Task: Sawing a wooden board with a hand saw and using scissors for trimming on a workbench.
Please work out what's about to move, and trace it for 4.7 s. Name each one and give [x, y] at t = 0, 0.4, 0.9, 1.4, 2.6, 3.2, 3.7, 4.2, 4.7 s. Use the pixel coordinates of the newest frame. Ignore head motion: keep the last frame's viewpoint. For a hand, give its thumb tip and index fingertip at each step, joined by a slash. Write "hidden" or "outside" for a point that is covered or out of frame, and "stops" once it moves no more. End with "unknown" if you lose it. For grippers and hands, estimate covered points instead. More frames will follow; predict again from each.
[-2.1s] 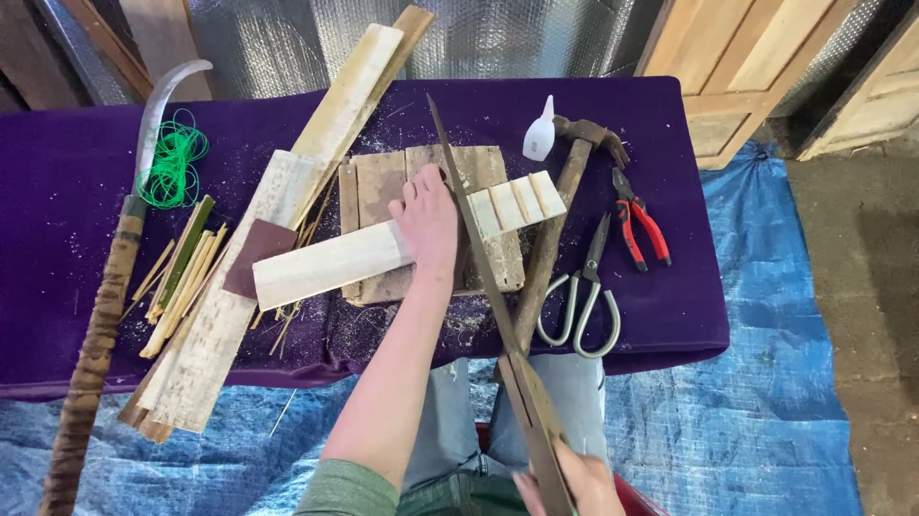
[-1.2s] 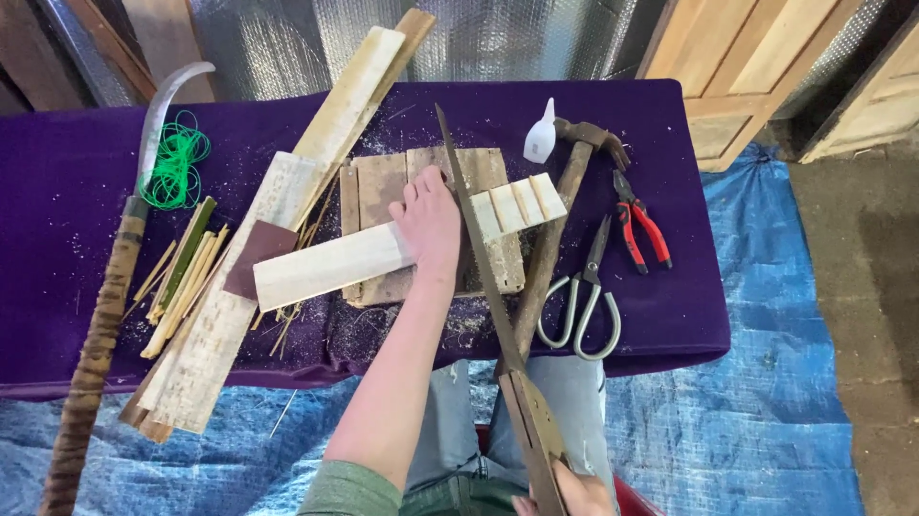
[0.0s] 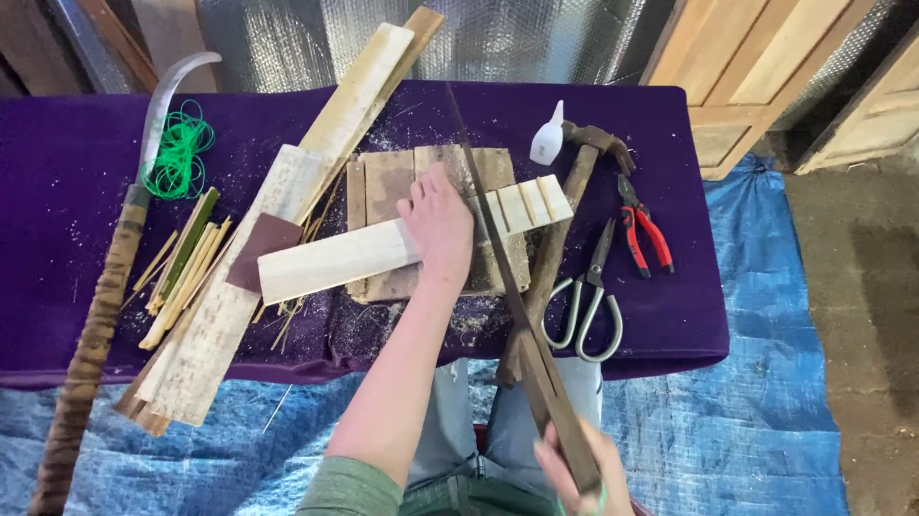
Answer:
hand saw with wooden handle: [515, 301] [517, 303] [513, 294] [512, 292] [511, 317] [518, 307] [506, 289] [506, 282] [506, 304]
right hand: [533, 440]/[553, 457] [545, 463]/[557, 431] [532, 433]/[558, 457] [528, 431]/[550, 448] [519, 475]/[525, 452] [539, 456]/[546, 463] [519, 433]/[542, 448] [515, 425]/[531, 437] [512, 453]/[521, 434]

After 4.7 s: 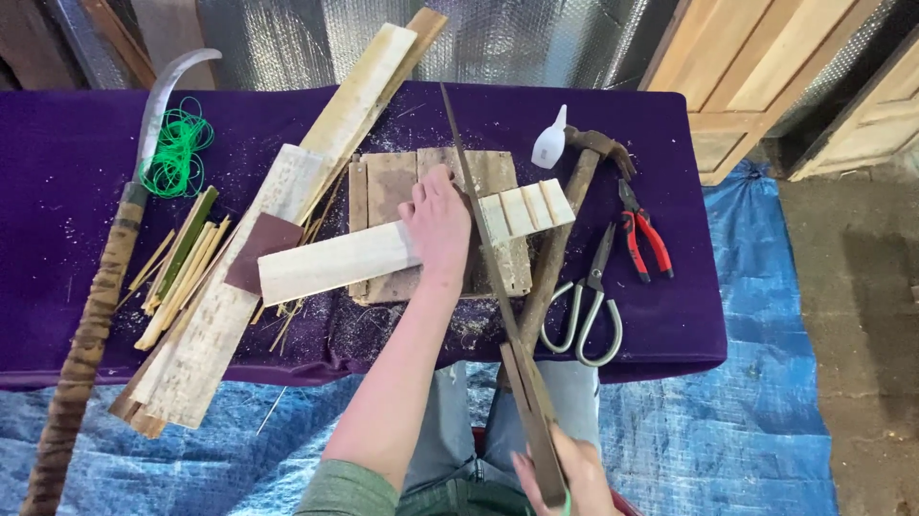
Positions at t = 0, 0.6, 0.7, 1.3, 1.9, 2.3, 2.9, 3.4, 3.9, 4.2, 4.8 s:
hand saw with wooden handle: [507, 308] [505, 303] [506, 309] [497, 281] [502, 307] [515, 262] [511, 270] [517, 295] [515, 295] [519, 308] [510, 280]
right hand: [512, 457]/[521, 438] [512, 450]/[520, 432] [517, 457]/[524, 436] [497, 431]/[503, 415] [504, 457]/[514, 425] [571, 360]/[580, 396] [538, 403]/[542, 419] [540, 431]/[561, 457] [537, 437]/[552, 454] [544, 451]/[551, 445] [532, 419]/[542, 436]

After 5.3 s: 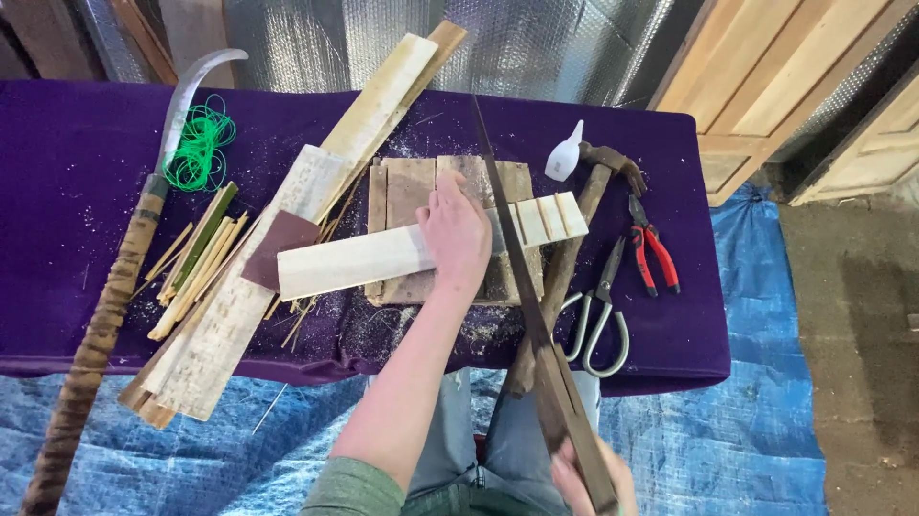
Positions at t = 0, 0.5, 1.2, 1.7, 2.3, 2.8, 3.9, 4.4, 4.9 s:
hand saw with wooden handle: [531, 308] [525, 308] [529, 302] [533, 316] [532, 309] [526, 296] hidden hidden [684, 281]
left hand: [460, 203]/[467, 188] [458, 202]/[467, 190] [459, 202]/[463, 186] [457, 200]/[463, 187] [457, 198]/[465, 186] [460, 198]/[466, 186] [451, 189]/[457, 183] [469, 253]/[458, 219] [466, 236]/[480, 224]
right hand: [553, 461]/[559, 447] [534, 448]/[557, 469] [550, 445]/[563, 455] [552, 455]/[569, 476] [557, 452]/[576, 472] [544, 442]/[561, 456] unknown

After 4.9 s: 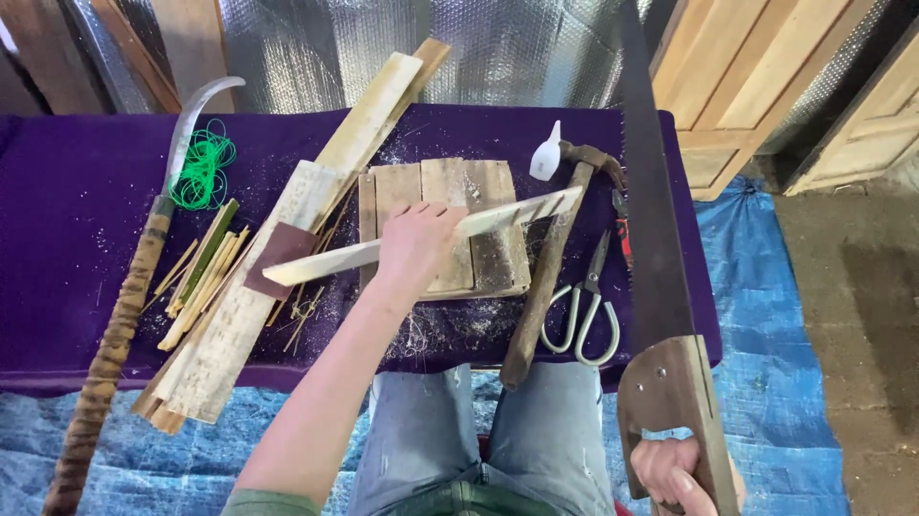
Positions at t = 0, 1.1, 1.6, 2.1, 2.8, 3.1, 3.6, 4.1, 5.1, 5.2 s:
hand saw with wooden handle: [658, 265] [543, 283] [508, 316] [510, 323] [509, 261] [514, 284] [491, 236] [516, 297] [488, 263] [498, 287]
left hand: [448, 235]/[461, 223] [455, 224]/[443, 206] [444, 213]/[450, 208] [447, 214]/[453, 207] [445, 217]/[454, 209] [448, 223]/[456, 211] [445, 214]/[453, 208] stops
right hand: [682, 480]/[687, 494] [576, 431]/[589, 450] [529, 451]/[537, 435] [539, 465]/[548, 456] [536, 390]/[553, 403] [543, 418]/[554, 430] [508, 362]/[527, 375] [529, 429]/[548, 444] [497, 381]/[500, 364] [506, 421]/[510, 388]

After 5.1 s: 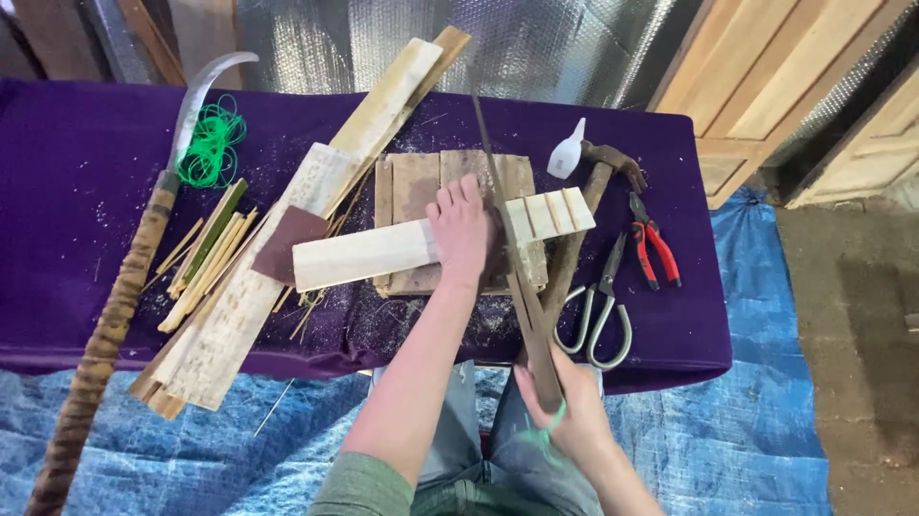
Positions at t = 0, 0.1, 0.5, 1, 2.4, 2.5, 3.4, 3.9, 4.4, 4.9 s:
hand saw with wooden handle: [514, 258] [521, 282] [513, 247] [537, 305] [518, 258] [518, 258] [542, 296] [541, 305] [544, 323] [543, 312]
right hand: [517, 378]/[521, 361] [524, 419]/[529, 386] [510, 384]/[519, 369] [539, 440]/[553, 452] [507, 374]/[524, 385] [508, 377]/[521, 377] [553, 435]/[556, 439] [551, 448]/[559, 454] [555, 462]/[557, 460] [552, 456]/[553, 447]

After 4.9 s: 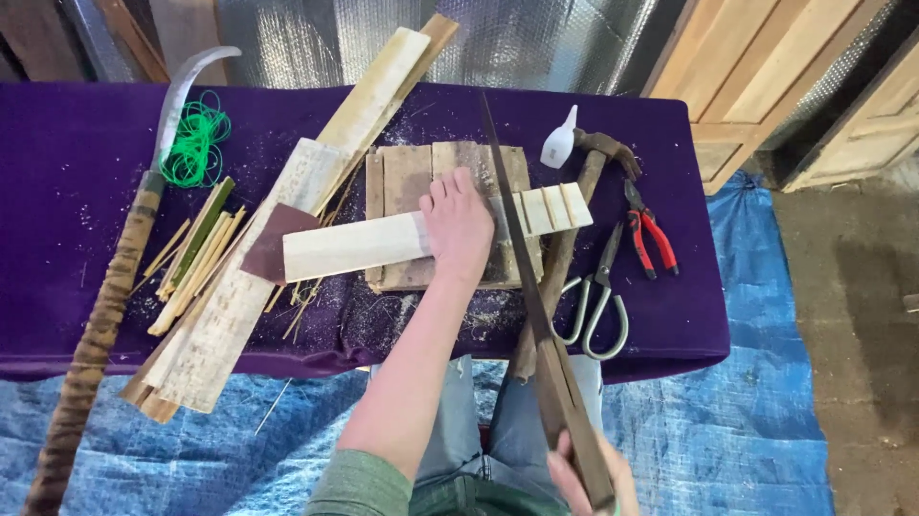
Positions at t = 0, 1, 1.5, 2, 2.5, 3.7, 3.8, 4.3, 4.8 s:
hand saw with wooden handle: [536, 304] [710, 282] [688, 269] [695, 252] [674, 242] [659, 228] stops
large metal scissors with gray handles: [597, 290] [597, 290] [597, 290] [597, 290] [597, 290] [577, 257] [564, 252] [562, 245] [562, 295]
left hand: [460, 202]/[467, 191] [483, 205]/[480, 176] [509, 259]/[515, 241] [480, 253]/[471, 215] [471, 240]/[464, 192] [485, 245]/[464, 200] stops
right hand: [548, 449]/[549, 440] [683, 494]/outside [690, 455]/[680, 469] [685, 363]/[700, 368] [681, 373]/[682, 332] [583, 287]/[590, 253] [575, 276]/[579, 240] [593, 270]/[571, 242] [570, 329]/[573, 293]

